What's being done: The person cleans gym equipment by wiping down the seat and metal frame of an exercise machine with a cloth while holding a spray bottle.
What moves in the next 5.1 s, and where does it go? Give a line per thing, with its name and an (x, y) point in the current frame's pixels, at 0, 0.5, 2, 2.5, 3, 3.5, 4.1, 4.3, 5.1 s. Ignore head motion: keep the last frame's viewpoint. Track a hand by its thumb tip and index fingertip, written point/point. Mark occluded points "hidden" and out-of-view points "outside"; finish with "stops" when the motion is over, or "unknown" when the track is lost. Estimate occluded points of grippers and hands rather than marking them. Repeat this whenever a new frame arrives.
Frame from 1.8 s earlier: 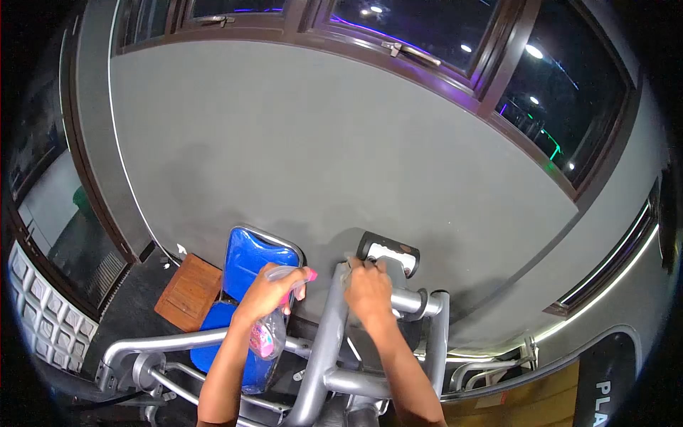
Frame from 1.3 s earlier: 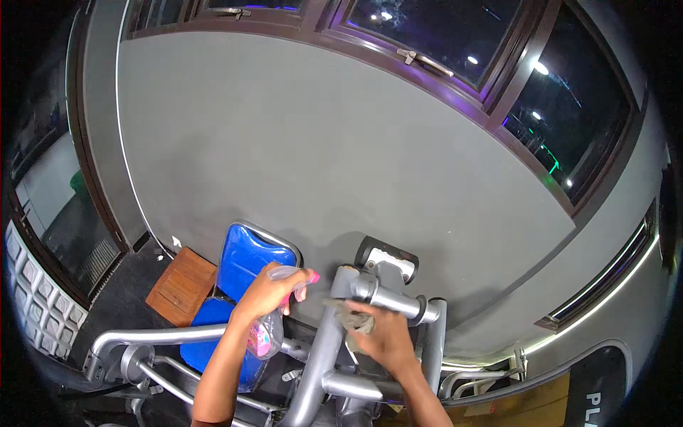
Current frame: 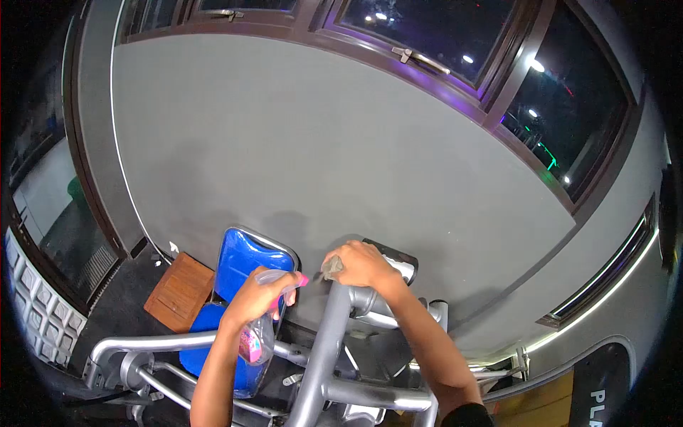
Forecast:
clear spray bottle with pink nozzle: (261, 326) (262, 329) (253, 327) (255, 328) (259, 331) (261, 333) (259, 333) (254, 330) (233, 323)
gray-beige cleaning cloth: (333, 267) (364, 275) (307, 320) (334, 302) (346, 311) (358, 343) (358, 359) (342, 324) (292, 351)
left hand: (298, 274)/(299, 290) (303, 276)/(303, 292) (293, 271)/(289, 293) (296, 273)/(296, 292) (308, 286)/(304, 302) (316, 293)/(310, 308) (315, 294)/(309, 308) (308, 288)/(304, 303) (279, 279)/(274, 298)
right hand: (339, 275)/(326, 266) (352, 265)/(359, 262) (315, 315)/(314, 303) (338, 313)/(334, 291) (348, 326)/(350, 302) (351, 334)/(363, 320) (349, 362)/(355, 347) (354, 336)/(346, 312) (313, 351)/(308, 344)

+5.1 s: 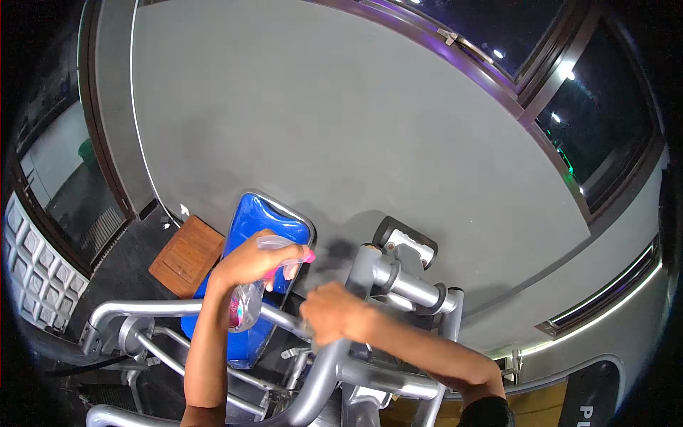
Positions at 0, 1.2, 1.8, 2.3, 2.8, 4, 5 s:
clear spray bottle with pink nozzle: (251, 294) (237, 376) (236, 379) (232, 380) (220, 376) (219, 380) (196, 395)
gray-beige cleaning cloth: (307, 327) (335, 370) (337, 347) (319, 365) (313, 357) hidden (320, 405)
left hand: (307, 248)/(298, 269) (283, 342)/(264, 361) (280, 364)/(264, 364) (287, 389)/(270, 382) (278, 388)/(262, 385) (276, 396)/(258, 391) (252, 395)/(251, 389)
right hand: (329, 328)/(324, 320) (340, 378)/(329, 363) (344, 349)/(338, 340) (329, 363)/(320, 352) (321, 363)/(314, 346) (347, 396)/(350, 392) (332, 402)/(315, 395)

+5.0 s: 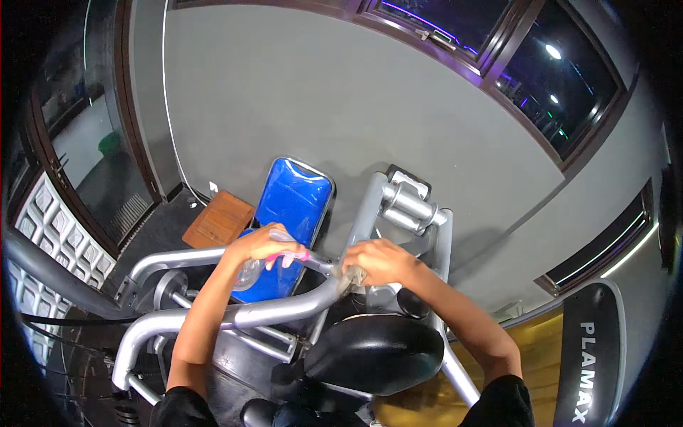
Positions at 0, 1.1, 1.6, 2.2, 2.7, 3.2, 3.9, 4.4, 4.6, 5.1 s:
clear spray bottle with pink nozzle: (256, 265) (229, 264) (233, 259) (244, 269) (243, 280) (259, 284) (258, 283) (260, 282) (259, 281) (241, 280)
gray-beige cleaning cloth: (350, 276) (300, 293) (261, 311) (280, 319) (282, 325) (272, 344) (291, 334) (236, 340) (252, 338) (265, 333)
left hand: (303, 251)/(299, 259) (262, 252)/(264, 265) (267, 256)/(258, 267) (276, 272)/(263, 281) (285, 286)/(272, 293) (291, 296)/(284, 297) (295, 297)/(283, 296) (295, 297)/(281, 295) (295, 297)/(278, 294) (277, 297)/(270, 300)
right hand: (359, 274)/(346, 265) (308, 298)/(300, 289) (275, 316)/(261, 305) (284, 321)/(277, 307) (282, 336)/(289, 310) (282, 341)/(294, 335) (302, 324)/(314, 321) (231, 342)/(240, 329) (250, 339)/(257, 327) (265, 335)/(271, 321)

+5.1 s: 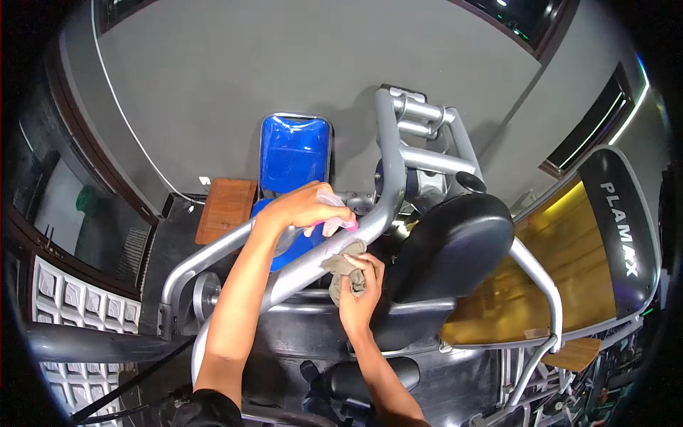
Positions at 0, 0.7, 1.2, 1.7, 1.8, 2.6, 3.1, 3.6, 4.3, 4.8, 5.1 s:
clear spray bottle with pink nozzle: (305, 221) (238, 272) (221, 287) (221, 284) (222, 284) (222, 284) (213, 287) (207, 287) (199, 288) (189, 291) (181, 291)
gray-beige cleaning cloth: (346, 272) (325, 267) (330, 242) (322, 230) (315, 230) (320, 290) (325, 283) (321, 296) (303, 276) (306, 270) (272, 282)
left hand: (354, 218)/(343, 229) (285, 256)/(267, 266) (255, 275)/(249, 279) (259, 272)/(250, 286) (257, 271)/(248, 284) (246, 273)/(245, 284) (236, 280)/(235, 286) (235, 280)/(230, 288) (232, 275)/(224, 292) (220, 280)/(218, 292) (207, 274)/(212, 288)
right hand: (345, 275)/(349, 255) (325, 265)/(321, 249) (337, 237)/(337, 227) (322, 234)/(326, 217) (315, 237)/(322, 219) (322, 281)/(330, 273) (334, 267)/(335, 255) (330, 278)/(328, 268) (307, 283)/(299, 263) (302, 268)/(309, 254) (243, 291)/(265, 276)

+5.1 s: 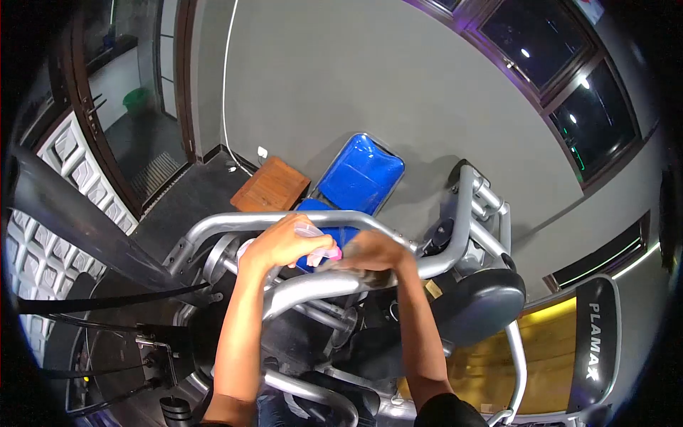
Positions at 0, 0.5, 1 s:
clear spray bottle with pink nozzle: (286, 243) (276, 240) (252, 258)
gray-beige cleaning cloth: (363, 273) (368, 270) (345, 278)
left hand: (333, 242)/(319, 256) (323, 231)/(313, 248) (301, 228)/(303, 246)
right hand: (336, 270)/(353, 266) (351, 264)/(362, 258) (346, 289)/(344, 270)

